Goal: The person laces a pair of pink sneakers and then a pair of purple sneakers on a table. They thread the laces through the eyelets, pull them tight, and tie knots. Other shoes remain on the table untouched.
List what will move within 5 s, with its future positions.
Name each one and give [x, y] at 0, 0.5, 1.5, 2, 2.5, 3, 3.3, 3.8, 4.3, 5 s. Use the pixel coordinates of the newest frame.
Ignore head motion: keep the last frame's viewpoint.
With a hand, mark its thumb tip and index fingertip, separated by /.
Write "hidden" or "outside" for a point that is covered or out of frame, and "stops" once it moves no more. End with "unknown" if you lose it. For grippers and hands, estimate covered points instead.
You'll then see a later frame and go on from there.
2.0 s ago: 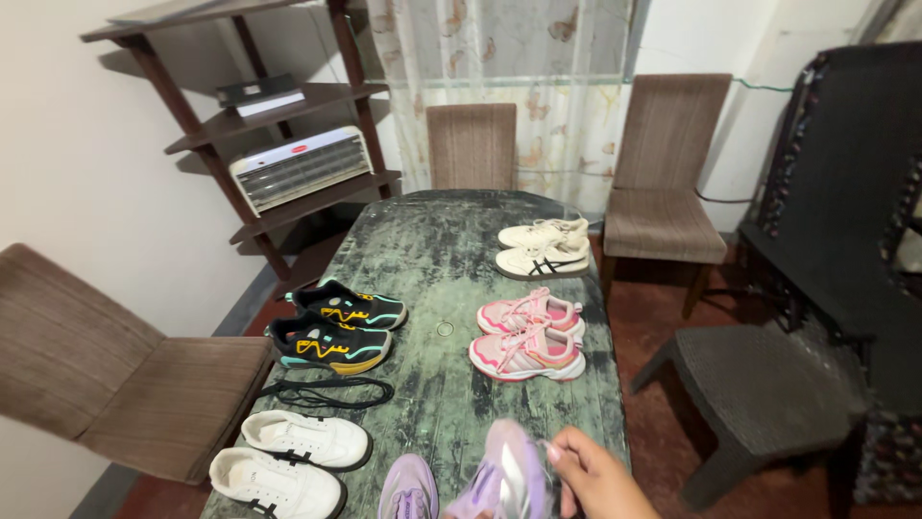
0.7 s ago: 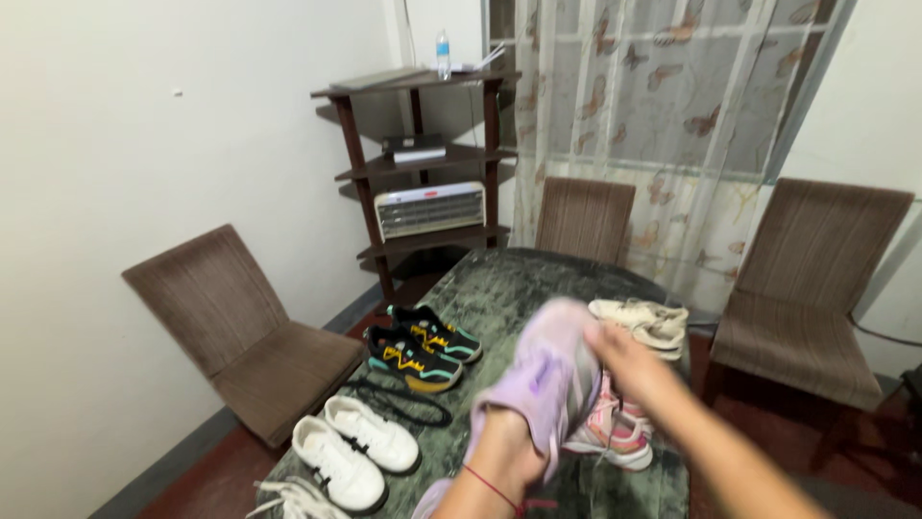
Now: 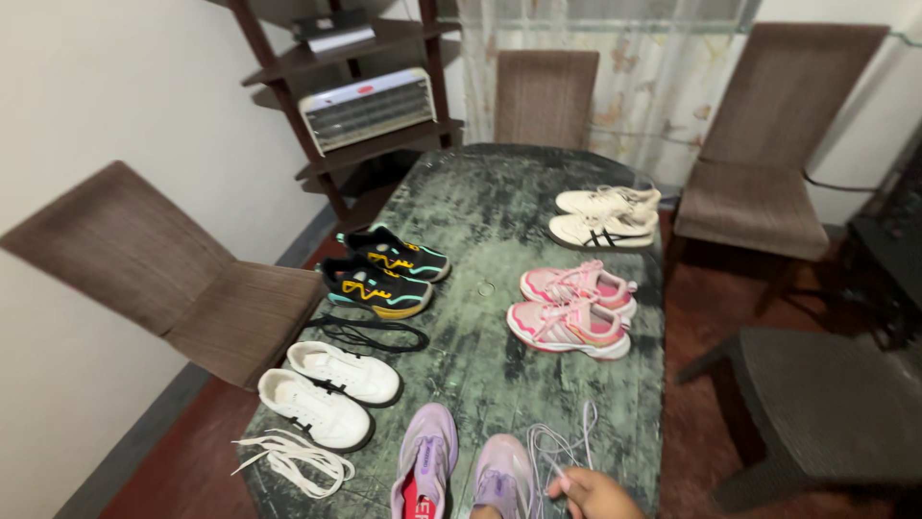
purple sneaker: [500, 483] outside outside outside outside outside outside stops
light purple shoelace: [555, 454] [558, 468] [558, 477] [553, 473] [559, 482] [565, 475] [565, 473] [565, 518] outside outside
left hand: [533, 472]/[543, 474] [504, 491]/[512, 490] outside/[529, 497] [518, 499]/[524, 501] [522, 506]/[526, 501] [517, 507]/[516, 491] [510, 499]/[512, 486] [518, 501]/[516, 494] stops
right hand: [561, 482]/[555, 494] [550, 479]/[554, 482] [542, 488]/[545, 486] [539, 497]/[540, 493] [541, 505]/[543, 507] [554, 509]/[559, 509] [565, 501]/[565, 497] [539, 474]/[538, 475] [530, 479]/[532, 481] [534, 482]/[535, 482]

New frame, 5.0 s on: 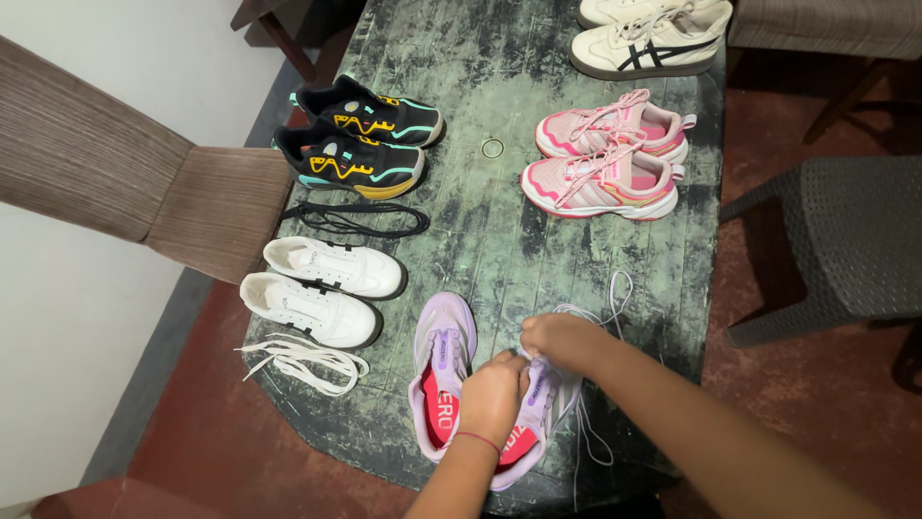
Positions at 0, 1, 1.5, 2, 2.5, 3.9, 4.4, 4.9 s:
purple sneaker: [533, 407] [563, 430] [544, 417] [515, 420] [533, 432] outside [529, 426] [527, 424]
light purple shoelace: [576, 396] [590, 409] [584, 409] [577, 396] [574, 384] [573, 355] [612, 322] [749, 235]
left hand: [526, 373]/[524, 372] [520, 404]/[532, 383] [534, 384]/[531, 374] [539, 377]/[534, 375] [530, 377]/[526, 377] [527, 430]/[517, 418] [516, 415]/[517, 390] [509, 406]/[508, 381]
right hand: [540, 355]/[542, 353] [541, 357]/[541, 356] [538, 356]/[540, 358] [539, 354]/[539, 354] [559, 350]/[542, 333] [576, 365]/[580, 332] [738, 206]/[708, 187] outside

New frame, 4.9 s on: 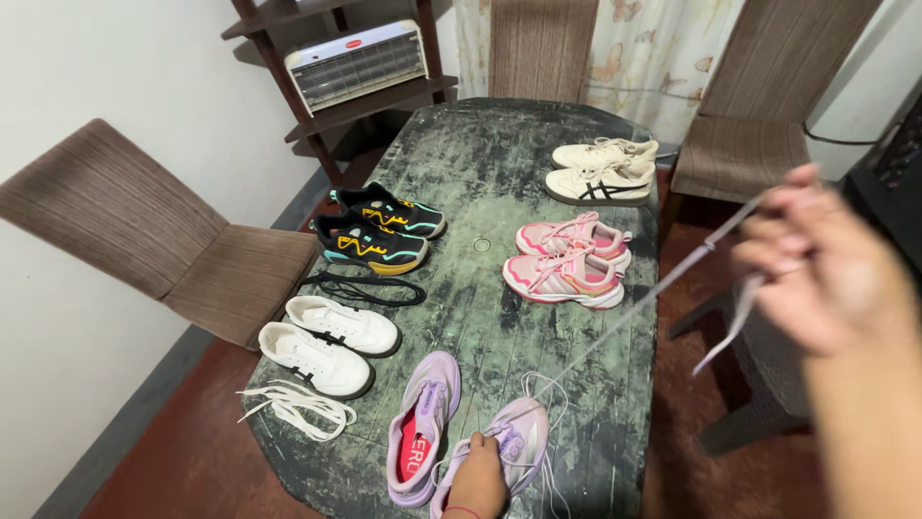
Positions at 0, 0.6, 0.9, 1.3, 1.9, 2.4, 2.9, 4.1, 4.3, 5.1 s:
purple sneaker: [507, 450] [504, 454] [506, 457] [503, 447] [498, 460] [498, 460] [505, 445] [520, 435] [519, 439] [518, 463]
light purple shoelace: [648, 296] [571, 407] [528, 417] [535, 426] [521, 405] [521, 337] [613, 361] [528, 413] [522, 417] [532, 438]
left hand: [493, 473]/[493, 449] [503, 467]/[486, 481] [501, 450]/[505, 451] [519, 444]/[523, 447] [519, 419]/[527, 417] [520, 346]/[522, 332] [513, 463]/[500, 451] [523, 458]/[516, 434] [520, 460]/[515, 438] [521, 478]/[528, 453]
right hand: [800, 198]/[805, 194] [567, 359]/[552, 342] [531, 395]/[524, 376] [538, 401]/[530, 390] [533, 395]/[534, 381] [528, 362]/[524, 331] [693, 266]/[692, 262] [527, 420]/[530, 417] [522, 427]/[525, 422] [532, 465]/[534, 447]

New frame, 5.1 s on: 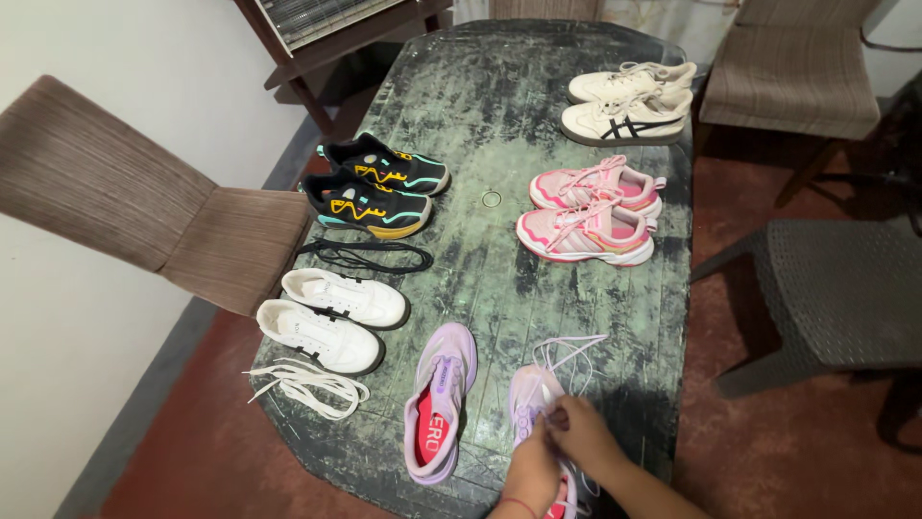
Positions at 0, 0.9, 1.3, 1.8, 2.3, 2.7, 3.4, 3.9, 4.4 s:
purple sneaker: [537, 430] [540, 444] [535, 443] [525, 412] [522, 411] [528, 425] [509, 417] [526, 384] [528, 395]
light purple shoelace: [550, 404] [552, 415] [554, 417] [542, 404] [534, 401] [530, 388] [501, 391] [504, 454] outside
left hand: [541, 445]/[547, 418] [545, 426]/[549, 426] [542, 437]/[541, 444] [530, 487]/[535, 495] [525, 484]/[523, 482] [508, 464]/[503, 461] [515, 417]/[523, 420] [497, 483]/[500, 491] outside
right hand: [551, 430]/[553, 411] [564, 438]/[555, 417] [548, 438]/[559, 423] [548, 409]/[550, 393] [536, 381]/[546, 393] [539, 343]/[536, 346] [520, 435]/[498, 402] [535, 394]/[532, 367] [539, 416]/[538, 359]

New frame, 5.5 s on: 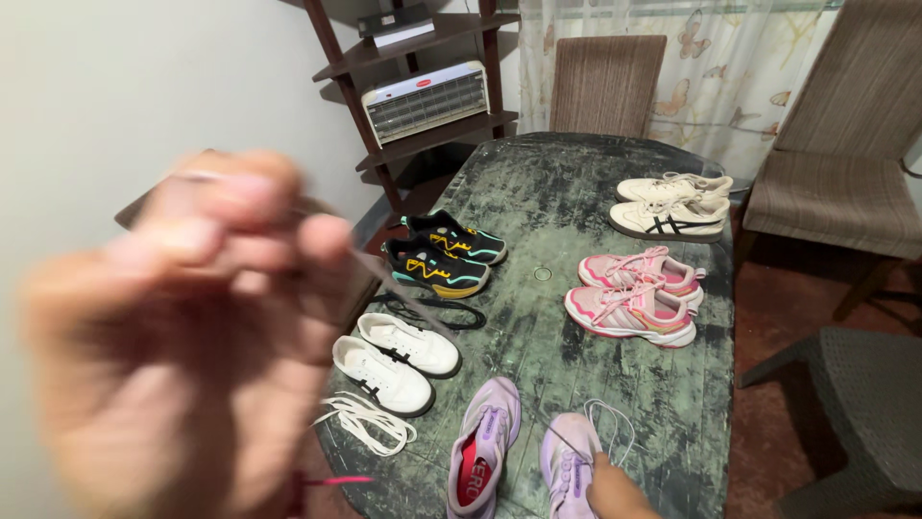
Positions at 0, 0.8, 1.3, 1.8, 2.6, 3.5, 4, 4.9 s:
purple sneaker: [571, 469] [573, 457] [568, 463] [557, 506] [566, 489] [611, 509] [582, 482] outside
light purple shoelace: [461, 339] [459, 351] [504, 375] [542, 395] [589, 293] [670, 367] [747, 391] outside
left hand: [156, 239]/[227, 268] [226, 289]/[271, 317] unknown
right hand: [595, 484]/[600, 462] [592, 461]/[600, 438] [593, 482]/[574, 452] [572, 458]/[567, 444] [555, 450]/[556, 443] [771, 246]/[736, 274] [808, 303]/[775, 325] [821, 461]/[755, 464]

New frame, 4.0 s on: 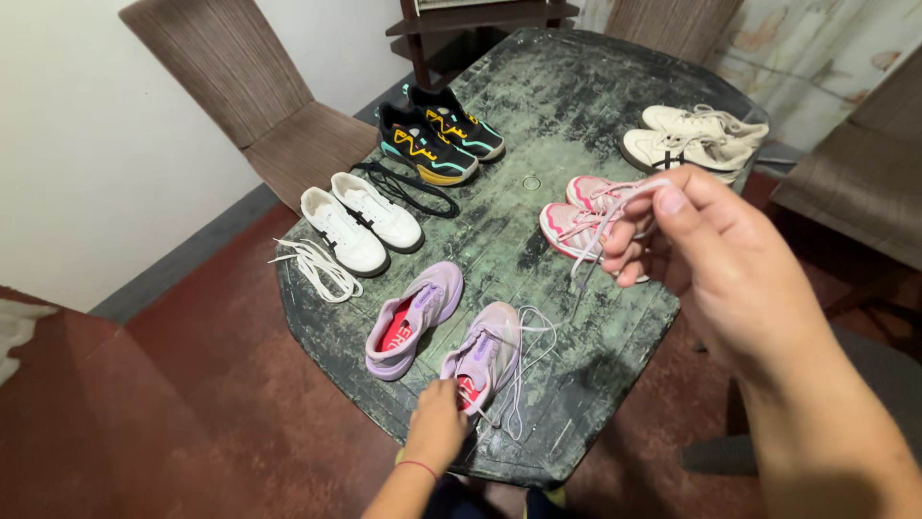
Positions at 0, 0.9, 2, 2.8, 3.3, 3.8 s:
purple sneaker: [480, 360] [362, 386] [475, 371] [465, 387] [457, 397] [375, 376]
light purple shoelace: [583, 267] [452, 340] [497, 374] [483, 388] [461, 379] [458, 277]
left hand: [459, 413]/[455, 391] [374, 241]/[384, 267] [461, 392]/[466, 387] [458, 406]/[464, 409] [428, 387]/[431, 389] [435, 260]/[443, 261]
right hand: [669, 192]/[634, 210] [568, 299]/[529, 302] [496, 385]/[512, 379] [495, 407]/[484, 416] [480, 420]/[489, 411] [532, 235]/[518, 220]

